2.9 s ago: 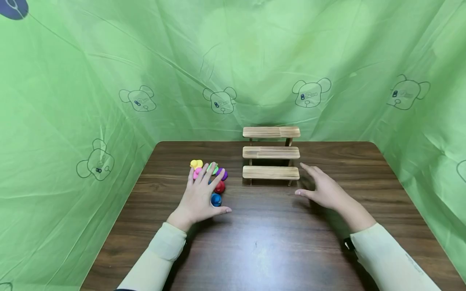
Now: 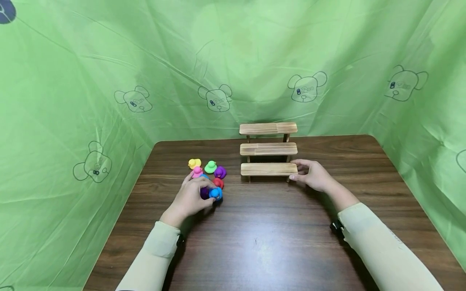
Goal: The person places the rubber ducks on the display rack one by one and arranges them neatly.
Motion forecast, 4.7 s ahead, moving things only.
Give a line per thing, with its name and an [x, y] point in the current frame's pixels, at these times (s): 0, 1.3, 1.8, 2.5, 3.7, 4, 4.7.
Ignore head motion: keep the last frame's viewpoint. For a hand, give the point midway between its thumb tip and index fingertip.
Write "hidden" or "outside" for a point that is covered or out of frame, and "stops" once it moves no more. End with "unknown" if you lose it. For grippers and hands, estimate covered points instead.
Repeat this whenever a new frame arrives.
blue rubber duck: [216, 193] [240, 172] [253, 169] [273, 167] [289, 168] stops
left hand: [213, 196] [238, 173] [252, 169] [273, 166] [290, 165] [290, 164] [286, 164]

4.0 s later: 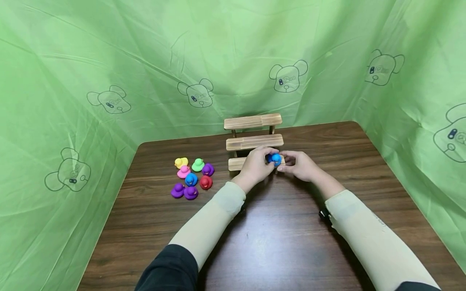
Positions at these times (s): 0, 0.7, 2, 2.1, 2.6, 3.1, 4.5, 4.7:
left hand: [276, 157] [272, 157] [226, 159] [222, 160] [200, 165] [182, 174] [177, 189] [177, 189]

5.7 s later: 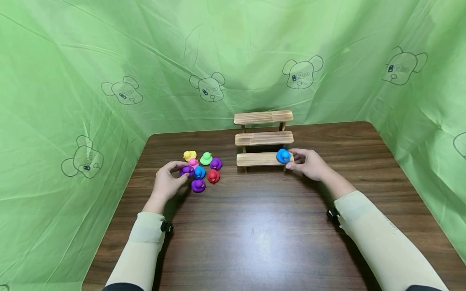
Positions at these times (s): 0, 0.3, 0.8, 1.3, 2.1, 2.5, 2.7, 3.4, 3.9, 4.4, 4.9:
purple rubber duck: [187, 171] [191, 169] [197, 167] [207, 163] [223, 158] [233, 158] [239, 158] [252, 159] [261, 158] [265, 159] [265, 158]
left hand: [186, 170] [190, 169] [198, 165] [208, 162] [225, 157] [235, 156] [239, 156] [253, 156] [262, 155] [267, 156] [268, 156]

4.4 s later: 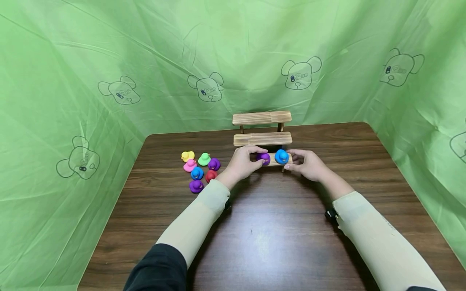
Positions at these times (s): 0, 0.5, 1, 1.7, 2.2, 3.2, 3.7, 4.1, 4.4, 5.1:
left hand: [265, 157] [266, 157] [265, 157] [258, 156] [242, 154] [212, 167] [212, 175] stops

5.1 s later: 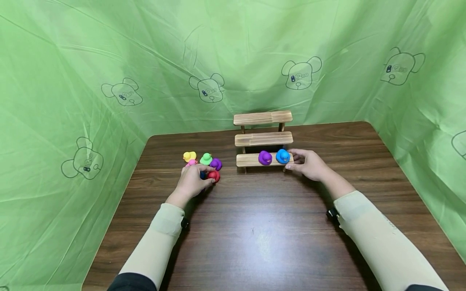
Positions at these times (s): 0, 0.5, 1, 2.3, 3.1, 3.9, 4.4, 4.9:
red rubber duck: [213, 175] [215, 173] [217, 166] [241, 159] [248, 158] stops
left hand: [213, 176] [214, 172] [215, 165] [241, 158] [248, 157] [248, 157] [242, 155] [220, 155]

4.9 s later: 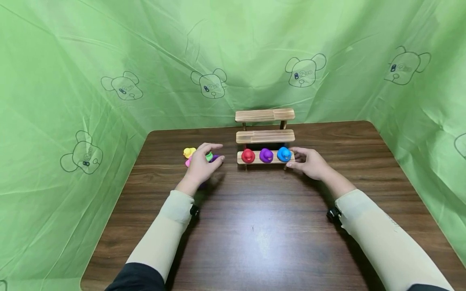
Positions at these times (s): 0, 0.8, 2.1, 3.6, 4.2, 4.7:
yellow rubber duck: [189, 152] [189, 152] [189, 152] [219, 139] [245, 137] [263, 135]
left hand: [221, 152] [187, 154] [186, 152] [217, 137] [244, 135] [263, 132]

